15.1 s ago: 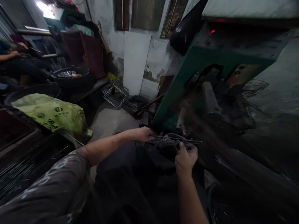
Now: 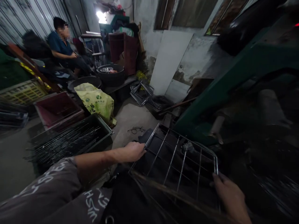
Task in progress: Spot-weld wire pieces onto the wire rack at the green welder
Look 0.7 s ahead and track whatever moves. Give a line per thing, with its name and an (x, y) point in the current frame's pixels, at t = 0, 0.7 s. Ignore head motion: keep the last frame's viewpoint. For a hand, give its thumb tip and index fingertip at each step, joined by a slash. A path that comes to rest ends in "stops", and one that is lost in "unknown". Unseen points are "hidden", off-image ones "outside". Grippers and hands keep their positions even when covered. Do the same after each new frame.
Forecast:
left hand: (145, 151)/(144, 149) (144, 151)/(144, 143)

